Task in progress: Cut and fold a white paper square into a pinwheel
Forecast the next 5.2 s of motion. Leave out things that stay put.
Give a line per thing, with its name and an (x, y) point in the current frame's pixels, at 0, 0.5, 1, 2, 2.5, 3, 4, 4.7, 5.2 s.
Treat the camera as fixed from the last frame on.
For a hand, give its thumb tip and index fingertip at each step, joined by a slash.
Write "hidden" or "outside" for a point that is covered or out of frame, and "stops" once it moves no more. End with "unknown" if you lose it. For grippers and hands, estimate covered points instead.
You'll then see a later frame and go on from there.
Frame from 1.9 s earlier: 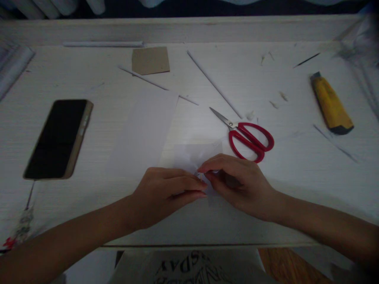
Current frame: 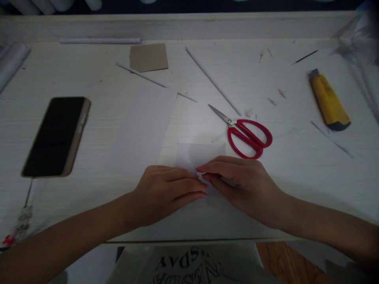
white paper pinwheel: (201, 174) (201, 175) (201, 176) (200, 177) (199, 175) (199, 175) (198, 177) (198, 181) (198, 185)
left hand: (202, 196)/(206, 190) (201, 197)/(206, 190) (202, 196)/(204, 191) (196, 195)/(202, 191) (202, 197)/(205, 189) (200, 197)/(203, 190) (203, 198)/(200, 180) (205, 202)/(201, 189) (203, 206)/(200, 192)
right hand: (209, 176)/(197, 173) (210, 176)/(198, 177) (210, 181)/(198, 182) (208, 180)/(196, 177) (210, 180)/(199, 172) (212, 180)/(206, 179) (212, 183)/(206, 184) (211, 186)/(206, 191) (211, 191)/(205, 191)

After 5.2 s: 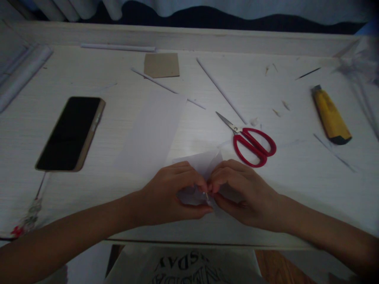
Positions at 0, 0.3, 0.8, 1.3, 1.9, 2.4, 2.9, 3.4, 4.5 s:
left hand: (209, 208)/(207, 195) (209, 210)/(207, 196) (206, 206)/(204, 188) (203, 192)/(207, 184) (202, 190)/(204, 186) (201, 186)/(202, 186) (199, 186)/(201, 187) (196, 184)/(198, 188) (196, 185)/(198, 188)
right hand: (218, 194)/(213, 194) (215, 196)/(212, 195) (214, 191)/(211, 185) (215, 189)/(212, 187) (215, 187)/(210, 187) (213, 188)/(209, 186) (210, 218)/(209, 197) (210, 205)/(208, 199) (214, 201)/(208, 199)

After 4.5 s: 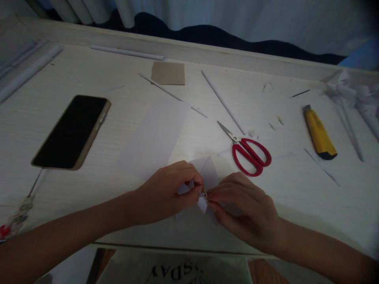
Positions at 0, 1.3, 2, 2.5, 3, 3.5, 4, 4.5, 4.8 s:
left hand: (197, 190)/(199, 193) (196, 191)/(200, 194) (195, 194)/(201, 193) (197, 193)/(203, 195) (199, 196)/(204, 200) (197, 192)/(203, 194) (198, 197)/(203, 200) (200, 201)/(203, 195) (200, 196)/(200, 196)
right hand: (214, 207)/(210, 204) (206, 211)/(206, 198) (208, 211)/(208, 201) (208, 212)/(208, 201) (210, 211)/(208, 203) (210, 210)/(210, 204) (209, 210)/(211, 203) (210, 205)/(212, 198) (210, 205)/(212, 195)

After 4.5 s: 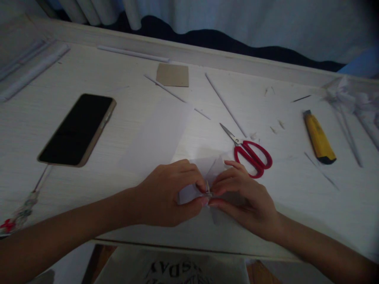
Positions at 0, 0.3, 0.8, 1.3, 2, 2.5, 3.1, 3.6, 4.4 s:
left hand: (202, 200)/(205, 195) (203, 195)/(202, 195) (201, 195)/(201, 194) (202, 195)/(203, 194) (197, 192)/(199, 195) (198, 194)/(197, 197) (209, 214)/(202, 197) (204, 211)/(201, 203) (204, 217)/(202, 208)
right hand: (212, 204)/(215, 198) (213, 204)/(215, 194) (215, 200)/(212, 194) (215, 199)/(213, 195) (216, 195)/(214, 190) (218, 197)/(216, 196) (217, 198)/(216, 199) (222, 190)/(220, 187) (226, 193)/(223, 180)

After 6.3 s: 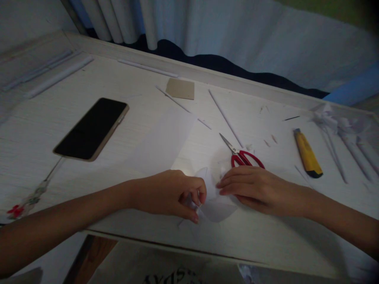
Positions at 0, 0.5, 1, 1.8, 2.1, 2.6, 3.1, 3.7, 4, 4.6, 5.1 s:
left hand: (197, 226)/(200, 207) (198, 220)/(198, 205) (200, 212)/(201, 212) (203, 208)/(203, 205) (204, 208)/(204, 203) (205, 208)/(205, 202) (206, 208)/(205, 201) (208, 212)/(206, 189) (208, 212)/(205, 192) (209, 213)/(207, 193) (212, 214)/(211, 200)
right hand: (236, 196)/(218, 196) (235, 202)/(219, 199) (221, 193)/(213, 187) (216, 192)/(211, 188) (214, 192)/(210, 188) (215, 193)/(209, 189) (214, 195)/(209, 191) (216, 194)/(210, 190) (218, 193)/(210, 190) (220, 194)/(217, 192) (220, 195)/(216, 195)

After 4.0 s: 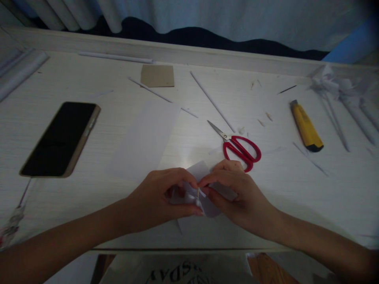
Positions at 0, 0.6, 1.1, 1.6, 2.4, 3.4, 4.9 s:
left hand: (199, 212)/(194, 191) (199, 213)/(196, 192) (201, 215)/(201, 199) (199, 217)/(200, 201) (199, 217)/(201, 200) (198, 214)/(202, 202) (201, 216)/(201, 206)
right hand: (207, 190)/(199, 188) (210, 190)/(205, 189) (210, 192)/(204, 193) (207, 192)/(202, 189) (208, 192)/(204, 194) stops

